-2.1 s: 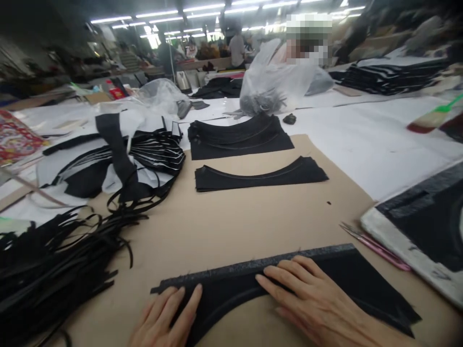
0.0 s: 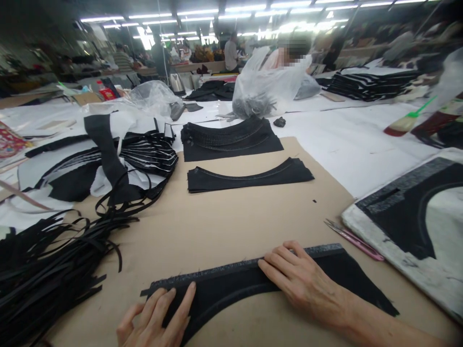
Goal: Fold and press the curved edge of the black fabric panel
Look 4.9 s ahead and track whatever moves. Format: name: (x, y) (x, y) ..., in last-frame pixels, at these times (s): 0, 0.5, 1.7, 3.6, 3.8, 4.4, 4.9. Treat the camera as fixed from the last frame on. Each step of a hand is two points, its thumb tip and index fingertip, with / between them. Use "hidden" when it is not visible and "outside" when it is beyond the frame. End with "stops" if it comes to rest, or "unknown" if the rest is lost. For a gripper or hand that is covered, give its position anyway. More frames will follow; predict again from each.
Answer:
black fabric panel with curved cutout: (255, 277) (256, 277) (249, 280) (276, 271) (280, 269) (287, 271) (270, 271)
thin black fabric strip: (250, 269) (251, 268) (244, 271) (271, 263) (275, 261) (282, 262) (265, 262)
right hand: (275, 269)/(262, 269) (275, 270)/(261, 268) (253, 274)/(247, 273) (331, 281)/(297, 261) (344, 287)/(305, 263) (356, 287)/(317, 263) (323, 281)/(292, 265)

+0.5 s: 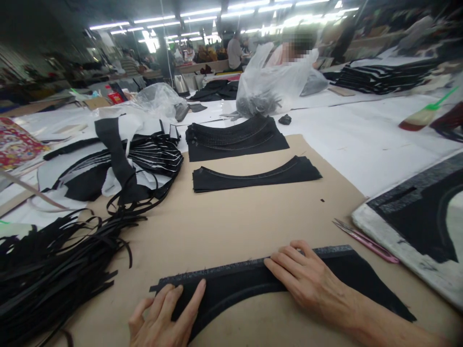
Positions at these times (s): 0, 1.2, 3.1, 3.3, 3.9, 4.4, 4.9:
black fabric panel with curved cutout: (262, 277) (255, 279) (283, 272) (287, 270) (294, 272) (277, 271) (276, 270)
thin black fabric strip: (257, 268) (250, 270) (278, 263) (282, 261) (289, 262) (271, 262) (271, 262)
right hand: (282, 270)/(267, 268) (259, 273)/(253, 272) (340, 283)/(304, 261) (355, 290)/(313, 264) (368, 290)/(326, 264) (332, 283)/(299, 265) (336, 278)/(305, 264)

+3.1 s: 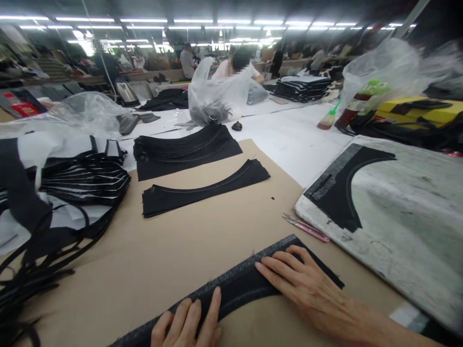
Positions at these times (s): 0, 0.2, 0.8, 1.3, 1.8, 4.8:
black fabric panel with curved cutout: (240, 285) (244, 281) (250, 281) (235, 286) (235, 286) (180, 327)
thin black fabric strip: (235, 277) (239, 274) (245, 273) (230, 277) (229, 277) (178, 311)
right hand: (288, 278)/(258, 267) (300, 281)/(266, 267) (308, 277)/(275, 263) (282, 281)/(254, 273) (284, 275)/(259, 270) (154, 341)/(131, 338)

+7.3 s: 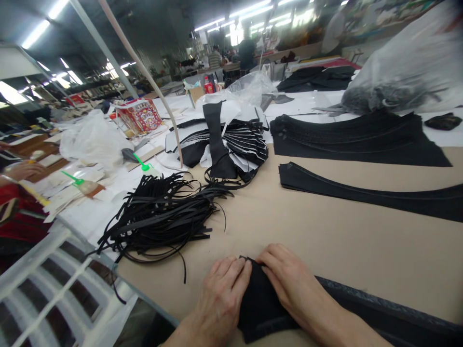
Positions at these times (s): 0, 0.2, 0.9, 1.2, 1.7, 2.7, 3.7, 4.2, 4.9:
black fabric panel with curved cutout: (351, 312) (349, 310) (346, 308) (348, 310) (369, 318) (379, 325) (384, 325) (385, 325) (380, 323)
thin black fabric strip: (347, 296) (345, 294) (342, 293) (346, 295) (369, 302) (381, 309) (391, 311) stops
left hand: (239, 282)/(252, 264) (240, 283)/(252, 264) (238, 285)/(251, 266) (236, 282)/(247, 263) (248, 264)/(261, 255) (259, 272)/(273, 271) (259, 278)/(280, 269) (289, 277)/(304, 280) (287, 275)/(302, 286)
right hand: (268, 265)/(257, 270) (271, 272)/(256, 273) (271, 278)/(249, 261) (272, 275)/(252, 254) (276, 272)/(272, 269) (293, 277)/(282, 281) (321, 286)/(305, 288) (321, 278)/(312, 284) (326, 285)/(318, 293)

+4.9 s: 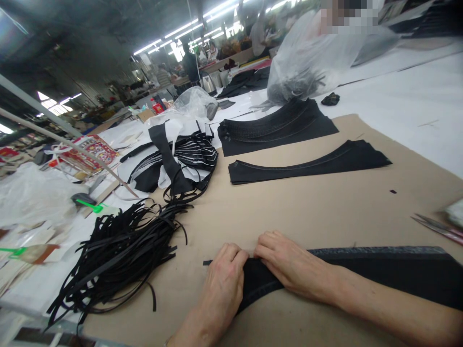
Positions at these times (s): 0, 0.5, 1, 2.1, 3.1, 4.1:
black fabric panel with curved cutout: (300, 271) (300, 269) (302, 268) (310, 267) (320, 269) (329, 269)
thin black fabric strip: (305, 257) (302, 256) (303, 255) (308, 256) (316, 256) (325, 256)
left hand: (238, 262)/(251, 266) (242, 272)/(253, 262) (241, 274)/(258, 257) (255, 276)/(271, 259) (268, 273)/(287, 262) (309, 271)/(317, 254)
right hand: (265, 257)/(261, 267) (274, 259)/(272, 268) (283, 257)/(284, 266) (309, 260)/(300, 268) (341, 261)/(337, 269) (359, 259)/(356, 271)

